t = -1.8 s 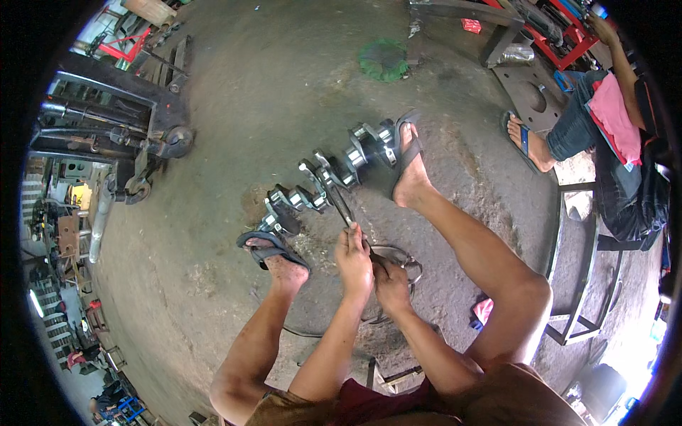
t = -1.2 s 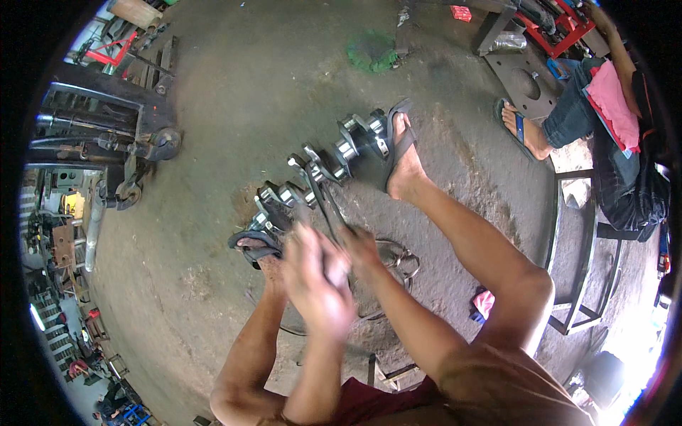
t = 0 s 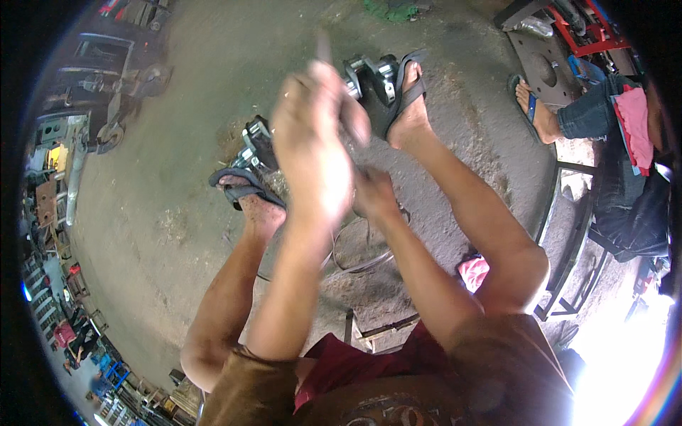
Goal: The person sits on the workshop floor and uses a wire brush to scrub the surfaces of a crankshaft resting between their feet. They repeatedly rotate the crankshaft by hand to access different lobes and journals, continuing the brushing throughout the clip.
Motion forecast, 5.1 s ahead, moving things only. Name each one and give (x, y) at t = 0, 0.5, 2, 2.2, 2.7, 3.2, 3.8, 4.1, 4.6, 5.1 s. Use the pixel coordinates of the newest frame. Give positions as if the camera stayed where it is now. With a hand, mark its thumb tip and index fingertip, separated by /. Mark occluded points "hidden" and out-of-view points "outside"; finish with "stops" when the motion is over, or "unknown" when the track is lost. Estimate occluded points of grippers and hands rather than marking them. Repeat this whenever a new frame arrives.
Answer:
long grey abrasive strip: (345, 138) (330, 138) (365, 181) (343, 169) (325, 146) (380, 197) (325, 152) (328, 149) (341, 165) (333, 151)
left hand: (322, 72)/(341, 94) (364, 159)/(374, 170) (338, 131)/(346, 139) (294, 86)/(305, 94) (381, 181)/(386, 198) (353, 130)/(359, 137) (393, 198)/(391, 215) (356, 170)/(371, 186) (298, 60)/(311, 77) (388, 169)/(393, 186)
right hand: (426, 75)/(381, 73) (396, 167)/(376, 165) (419, 269)/(414, 258) (418, 272)/(413, 265) (411, 71)/(362, 75) (414, 257)/(408, 252) (416, 59)/(367, 63) (370, 167)/(359, 166) (411, 242)/(409, 243) (409, 55)/(351, 66)

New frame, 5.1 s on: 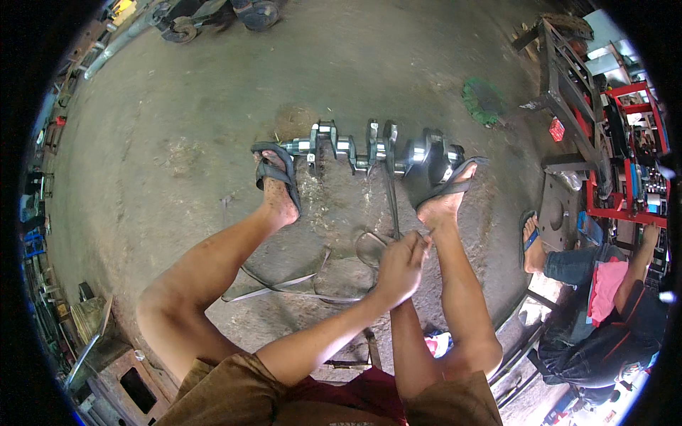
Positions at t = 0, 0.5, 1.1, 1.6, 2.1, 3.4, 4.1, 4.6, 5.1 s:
steel crankshaft: (371, 151) (371, 151) (371, 151) (371, 151) (371, 152) (381, 178) (352, 221) (366, 162) (367, 153)
long grey abrasive strip: (392, 197) (389, 221) (382, 194) (376, 196) (378, 199) (412, 222) (380, 202) (384, 200) (376, 194)
left hand: (428, 236)/(421, 251) (399, 147)/(399, 158) (400, 230)/(394, 241) (372, 231)/(374, 242) (377, 266)/(376, 268) (335, 208)/(329, 209) (307, 222)/(293, 225) (314, 137)/(307, 130) (355, 215)/(362, 196)
right hand: (490, 165)/(446, 143) (394, 316)/(389, 316) (403, 232)/(388, 226) (368, 268)/(364, 269) (376, 234)/(365, 238) (428, 263)/(422, 270) (399, 172)/(390, 182) (391, 241)/(386, 245) (375, 243)/(368, 245)

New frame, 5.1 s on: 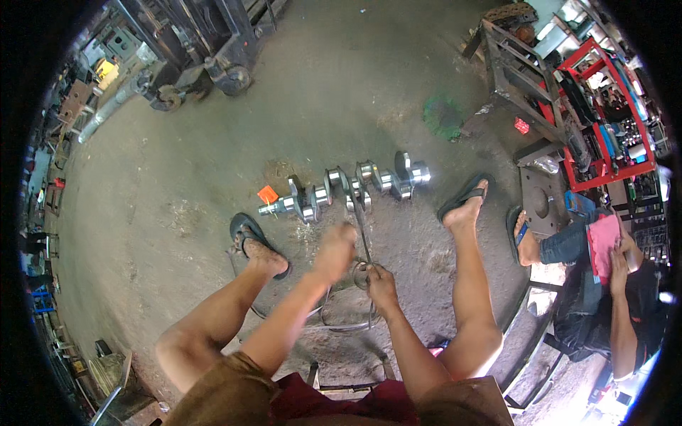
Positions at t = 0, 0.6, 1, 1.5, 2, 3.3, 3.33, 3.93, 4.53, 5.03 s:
long grey abrasive strip: (361, 226) (355, 227) (356, 225) (362, 223) (363, 216) (358, 225) (357, 224) (356, 200) (357, 219) (360, 238)
left hand: (346, 247)/(349, 230) (352, 272)/(359, 260) (360, 268)/(366, 261) (363, 259)/(374, 251) (360, 255)/(376, 246) (357, 251)/(359, 243) (356, 249)/(360, 240) (321, 163)/(316, 162) (360, 249)/(363, 265) (346, 160)/(353, 177)
right hand: (368, 269)/(363, 272) (360, 263)/(356, 262) (369, 268)/(362, 274) (408, 265)/(380, 266) (401, 285)/(385, 278) (381, 300)/(378, 300) (380, 299)/(376, 299) (356, 239)/(350, 240) (363, 261)/(356, 268) (355, 306)/(354, 308)

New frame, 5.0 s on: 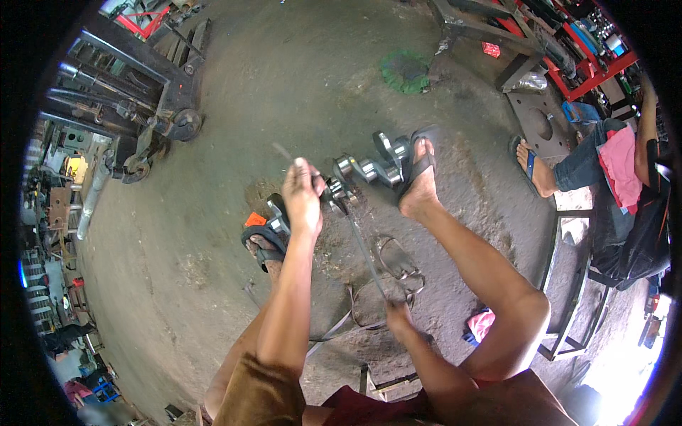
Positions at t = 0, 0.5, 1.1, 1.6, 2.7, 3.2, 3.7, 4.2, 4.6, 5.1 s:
long grey abrasive strip: (359, 235) (349, 220) (364, 234) (352, 222) (354, 220) (370, 238) (357, 217) (377, 239) (357, 216) (355, 215)
left hand: (304, 169)/(319, 182) (350, 259)/(361, 270) (311, 174)/(322, 184) (358, 256)/(369, 270) (365, 251)/(373, 264) (325, 176)/(332, 187) (370, 261)/(381, 275) (346, 196)/(354, 206) (391, 246)/(403, 263) (358, 227)/(367, 240)
right hand: (383, 299)/(384, 301) (371, 259)/(368, 259) (391, 304)/(389, 304) (372, 258)/(369, 262) (378, 265)/(377, 267) (406, 311)/(406, 309) (372, 245)/(374, 254) (420, 304)/(418, 301) (374, 236)/(374, 238) (407, 292)/(406, 290)

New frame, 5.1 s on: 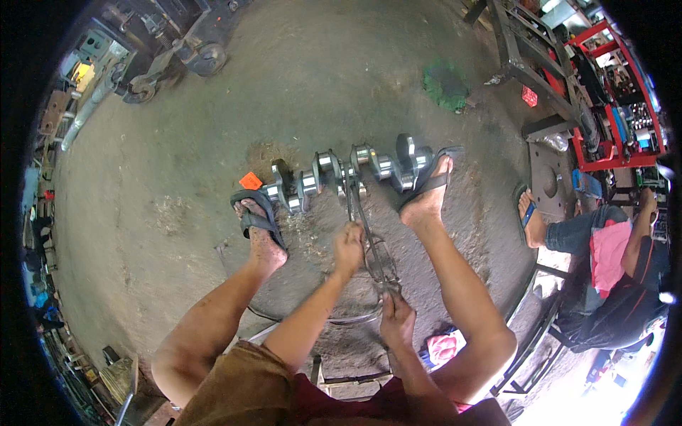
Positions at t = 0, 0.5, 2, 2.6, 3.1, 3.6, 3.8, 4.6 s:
long grey abrasive strip: (358, 208) (364, 206) (354, 223) (463, 363) (457, 399) (350, 405) (356, 363) (394, 210)
left hand: (358, 221)/(362, 236) (401, 270)/(405, 267) (365, 265)/(372, 266) (405, 351)/(399, 346) (258, 370)/(256, 355) (327, 420)/(324, 412) (341, 373)/(327, 353) (372, 145)/(360, 144)
right hand: (388, 298)/(386, 295) (370, 235)/(369, 238) (364, 269)/(361, 273) (520, 375)/(513, 379) (580, 385)/(574, 379) (381, 395)/(400, 368) (360, 372)/(372, 349) (401, 251)/(402, 255)

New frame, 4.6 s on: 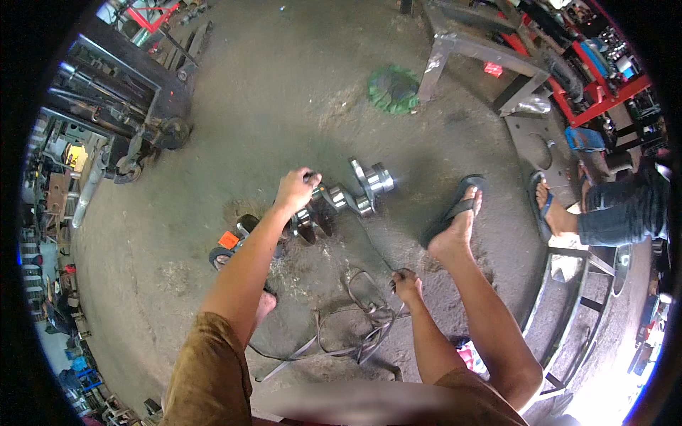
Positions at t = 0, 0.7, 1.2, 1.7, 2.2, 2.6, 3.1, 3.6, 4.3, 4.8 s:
long grey abrasive strip: (368, 236) (367, 267) (348, 224) (342, 232) (353, 253) (338, 255) (349, 260) (355, 283) (350, 263) (349, 267)
left hand: (321, 178)/(313, 180) (333, 179)/(331, 180) (294, 137)/(296, 136) (358, 268)/(348, 268) (363, 289)/(366, 286) (298, 290)/(291, 296) (357, 320)/(357, 333) (328, 214)/(332, 226) (347, 293)/(347, 302) (311, 263)/(318, 276)
right hand: (392, 274)/(394, 277) (351, 218)/(356, 218) (378, 286)/(376, 291) (372, 268)/(365, 271) (373, 303)/(367, 304) (353, 274)/(351, 281) (359, 289)/(357, 292) (372, 343)/(371, 340) (364, 321)/(362, 318) (355, 312)/(355, 313)

